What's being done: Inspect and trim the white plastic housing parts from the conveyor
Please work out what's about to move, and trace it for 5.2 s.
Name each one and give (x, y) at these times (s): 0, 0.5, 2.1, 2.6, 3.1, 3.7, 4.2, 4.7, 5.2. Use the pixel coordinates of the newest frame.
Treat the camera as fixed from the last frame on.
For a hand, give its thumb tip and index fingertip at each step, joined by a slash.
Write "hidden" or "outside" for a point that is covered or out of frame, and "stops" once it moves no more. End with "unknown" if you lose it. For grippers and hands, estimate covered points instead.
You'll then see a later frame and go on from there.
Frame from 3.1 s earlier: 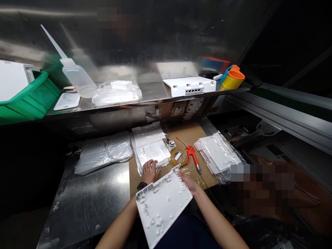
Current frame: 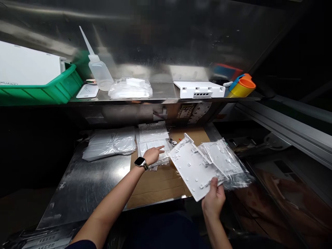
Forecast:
white plastic housing: (196, 167) (175, 174) hidden hidden hidden (102, 179) stops
white plastic housing: hidden hidden outside outside outside (226, 148) (223, 144) (211, 145) (209, 151)
left hand: (162, 155)/(165, 153) (157, 153)/(164, 142) unknown
right hand: (213, 178)/(212, 172) (182, 187)/(180, 178) outside/(329, 151) outside outside (244, 149)/(241, 139) (229, 145)/(227, 137) (233, 150)/(225, 140) (235, 155)/(227, 145)

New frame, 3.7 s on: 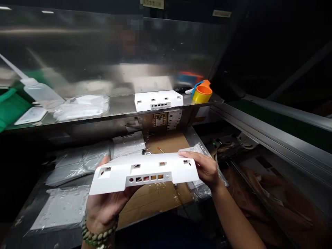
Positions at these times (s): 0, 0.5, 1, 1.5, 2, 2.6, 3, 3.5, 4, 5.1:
white plastic housing: (145, 173) (132, 172) (124, 174) (131, 178) (137, 179) (106, 187) (76, 210) (72, 210) (80, 199) (96, 188)
small white block: hidden hidden hidden hidden hidden (154, 169) (155, 166) (150, 153) (126, 174) (166, 146)
left hand: (107, 157)/(135, 154) (96, 166)/(121, 156) (77, 208)/(99, 164) (86, 188)/(110, 170) (121, 192)/(127, 184) (94, 203)/(98, 192) (65, 234)/(63, 221) (70, 236)/(69, 223) (93, 218)/(97, 202) (79, 213)/(82, 190)
right hand: (189, 163)/(181, 154) (180, 159)/(175, 150) (182, 164)/(178, 153) (182, 170)/(178, 158) (179, 165)/(176, 155) (158, 166)/(155, 167) (151, 167)/(151, 165) (146, 155)/(147, 156) (113, 185)/(109, 184) (157, 142)/(151, 148)

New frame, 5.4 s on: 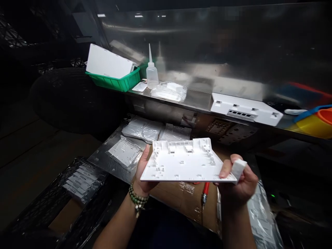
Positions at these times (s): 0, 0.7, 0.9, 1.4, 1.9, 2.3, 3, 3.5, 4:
white plastic housing: (184, 163) (172, 150) (169, 151) (169, 152) (154, 156) (155, 158) (161, 177) (169, 179) (174, 185)
small white block: (238, 169) (158, 186) (160, 185) (155, 184) (212, 172) (211, 174) (213, 152) (217, 155) (187, 164)
left hand: (149, 144)/(173, 145) (155, 140)/(169, 134) (154, 141)/(166, 135) (153, 142)/(168, 137) (128, 147)/(138, 136) (126, 149)/(136, 138) (132, 166)/(142, 148) (151, 170)/(157, 150) (178, 174)/(175, 157)
right hand: (243, 163)/(230, 161) (161, 187)/(158, 183) (161, 186)/(159, 184) (159, 186)/(158, 182) (210, 167)/(209, 164) (207, 169)/(206, 166) (212, 149)/(210, 147) (211, 150)/(210, 149) (185, 166)/(184, 163)

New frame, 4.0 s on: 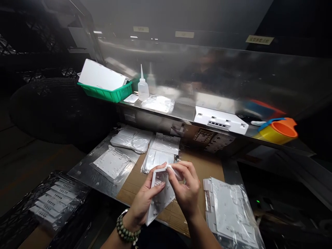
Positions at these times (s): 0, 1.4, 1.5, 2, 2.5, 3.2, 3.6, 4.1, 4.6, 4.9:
white plastic housing: (161, 192) (158, 199) (160, 205) (192, 210) (196, 208) (164, 177) (164, 180) (165, 181) (165, 183) (166, 184)
small white block: (172, 170) (177, 178) stops
left hand: (164, 180)/(162, 165) (136, 182)/(141, 170) (145, 183)/(149, 175) (160, 170)/(161, 167) (159, 162)/(159, 162) stops
right hand: (170, 172)/(169, 169) (187, 181)/(181, 183) (188, 187)/(181, 189) (215, 222)/(210, 217) (221, 229)/(218, 220) (167, 187)/(174, 180) (167, 189)/(174, 182) (167, 193)/(175, 183) (167, 195)/(176, 187) (168, 196)/(176, 188)

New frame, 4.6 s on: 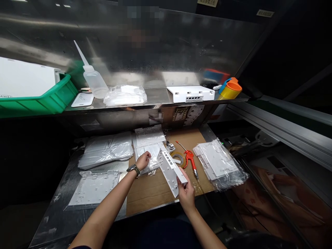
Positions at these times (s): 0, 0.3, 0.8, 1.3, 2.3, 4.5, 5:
clear plastic film sheet: (152, 155) (153, 155) (152, 156) (152, 155) (163, 151) hidden hidden
left hand: (152, 158)/(151, 156) (153, 158)/(152, 155) (153, 156)/(151, 155) (153, 154)/(152, 152) (155, 152)/(165, 142) unknown
right hand: (178, 180)/(181, 168) (179, 179)/(181, 169) (175, 176)/(178, 165) (176, 175)/(178, 164) (182, 168)/(182, 161) outside outside

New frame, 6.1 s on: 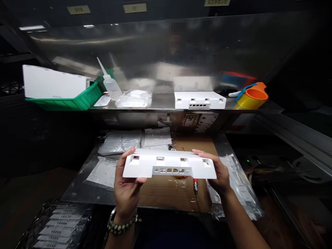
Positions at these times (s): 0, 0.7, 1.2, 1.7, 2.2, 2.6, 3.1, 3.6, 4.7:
white plastic housing: (169, 164) (170, 168) (152, 159) (143, 158) (146, 162) (147, 159) (151, 166) (154, 166) (161, 166)
small white block: hidden hidden (176, 165) (173, 161) (154, 171) (189, 156) (193, 152) (193, 152) (202, 163)
left hand: (144, 177)/(131, 151) (124, 152)/(146, 149) (129, 162)/(131, 153) (121, 165)/(122, 153) (128, 167)/(127, 155) (106, 164)/(126, 151) (92, 173)/(121, 154) (114, 166)/(128, 159) (118, 161)/(130, 152)
right hand: (200, 166)/(200, 155) (209, 173)/(202, 165) (174, 164)/(176, 162) (174, 163)/(173, 159) (152, 171)/(152, 167) (191, 152)/(191, 149) (194, 152)/(188, 150) (195, 155)/(190, 153) (208, 158)/(196, 164)

